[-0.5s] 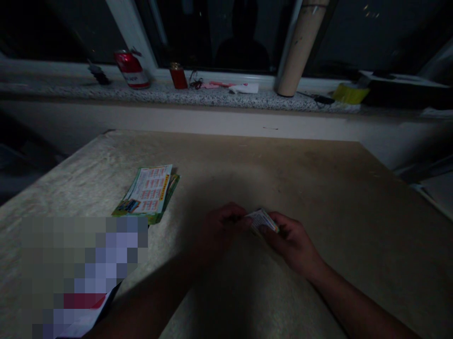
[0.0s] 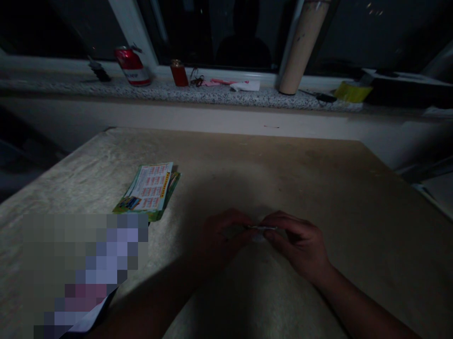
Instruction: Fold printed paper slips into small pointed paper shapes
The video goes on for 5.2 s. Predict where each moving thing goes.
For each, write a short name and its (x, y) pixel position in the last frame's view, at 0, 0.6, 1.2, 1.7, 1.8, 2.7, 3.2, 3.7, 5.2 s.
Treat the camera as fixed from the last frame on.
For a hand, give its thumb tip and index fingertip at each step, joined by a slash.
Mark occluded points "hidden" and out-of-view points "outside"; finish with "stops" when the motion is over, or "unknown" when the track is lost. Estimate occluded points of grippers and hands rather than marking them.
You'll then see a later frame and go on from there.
small folded white and green printed paper slip: (260, 232) (259, 235) (259, 237) (258, 238) (258, 240) (255, 245) (255, 244) (258, 248) (252, 234)
left hand: (255, 231)/(254, 230) (255, 229)/(253, 230) (255, 226)/(251, 226) (253, 226)/(250, 226) (254, 228)/(251, 229) (254, 232)/(253, 235) (251, 231)/(251, 234) (254, 231)/(252, 236) (248, 219)/(246, 224)
right hand: (266, 233)/(262, 229) (267, 231)/(262, 226) (265, 225)/(257, 225) (266, 228)/(264, 226) (264, 230)/(264, 228) (262, 234)/(262, 235) (261, 235)/(261, 234) (266, 234)/(268, 241) (261, 231)/(261, 243)

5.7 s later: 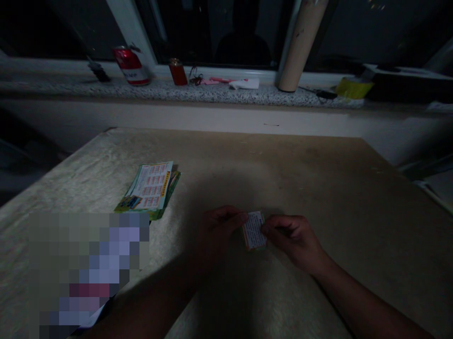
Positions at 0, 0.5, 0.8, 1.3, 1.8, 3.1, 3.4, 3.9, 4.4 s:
left hand: (248, 214)/(246, 218) (246, 214)/(244, 217) (244, 213)/(243, 216) (243, 212)/(243, 216) (245, 213)/(245, 215) (241, 209)/(241, 214) (240, 210)/(239, 213) (246, 226)/(251, 215) (247, 217)/(245, 225)
right hand: (261, 228)/(262, 238) (261, 229)/(263, 240) (260, 230)/(261, 238) (263, 227)/(265, 236) (263, 229)/(265, 238) (261, 229)/(266, 241) (266, 225)/(267, 239) (269, 221)/(271, 234) (278, 210)/(275, 216)

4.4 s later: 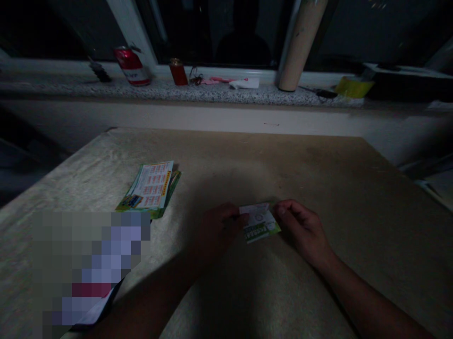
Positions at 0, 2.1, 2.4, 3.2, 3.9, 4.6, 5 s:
small folded white and green printed paper slip: (258, 222) (254, 211) (256, 210) (262, 204) stops
left hand: (247, 215)/(245, 224) (253, 223)/(252, 225) (253, 218)/(247, 222) (273, 249)/(270, 223) (272, 252)/(266, 225) stops
right hand: (278, 208)/(274, 215) (263, 222)/(261, 228) (265, 220)/(264, 224) (272, 213)/(272, 219) stops

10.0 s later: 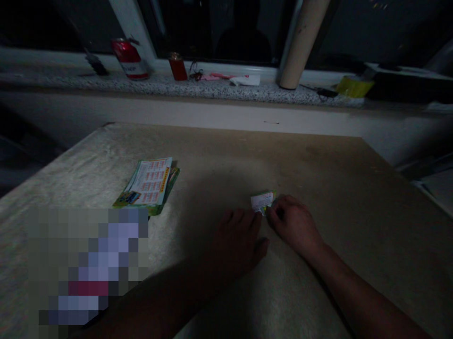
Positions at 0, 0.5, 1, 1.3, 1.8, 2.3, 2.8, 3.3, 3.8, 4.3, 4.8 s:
small folded white and green printed paper slip: (263, 203) (262, 203) (264, 203) (265, 206) (265, 206) (266, 208) (268, 218) (264, 230) (260, 220) stops
left hand: (267, 241)/(262, 220) (267, 240)/(260, 217) (265, 240)/(258, 216) (264, 240)/(258, 216) (264, 240)/(257, 217) (256, 218)/(250, 210) (249, 213)/(251, 212) (248, 231)/(251, 231) (249, 228)/(245, 231) (247, 224)/(245, 226) (247, 222)/(243, 227)
right hand: (271, 208)/(273, 216) (269, 209)/(273, 216) (268, 213)/(276, 214) (280, 218)/(287, 218) (272, 212)/(278, 196) (272, 212)/(273, 203) (279, 215)/(276, 215) (273, 234)/(265, 229) (267, 230)/(261, 226) (265, 224)/(269, 228) (265, 221)/(274, 231)

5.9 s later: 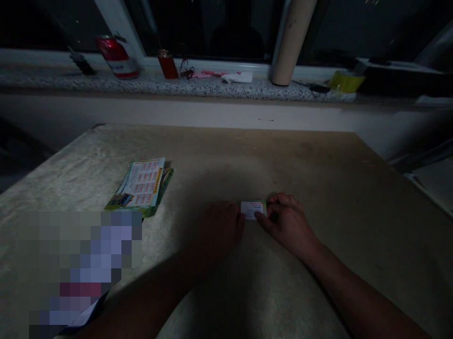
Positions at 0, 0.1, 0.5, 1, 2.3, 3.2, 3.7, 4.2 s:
left hand: (242, 214)/(238, 219) (242, 214)/(238, 219) (242, 214)/(238, 219) (243, 214)/(238, 218) (243, 213)/(238, 216) (245, 215)/(238, 219) (236, 215)/(229, 216) (237, 211)/(240, 208)
right hand: (259, 214)/(267, 221) (257, 216)/(268, 222) (256, 216)/(265, 219) (251, 217)/(265, 217) (270, 215)/(274, 219) (262, 215)/(268, 205) (263, 215)/(268, 205) (263, 215)/(263, 209)

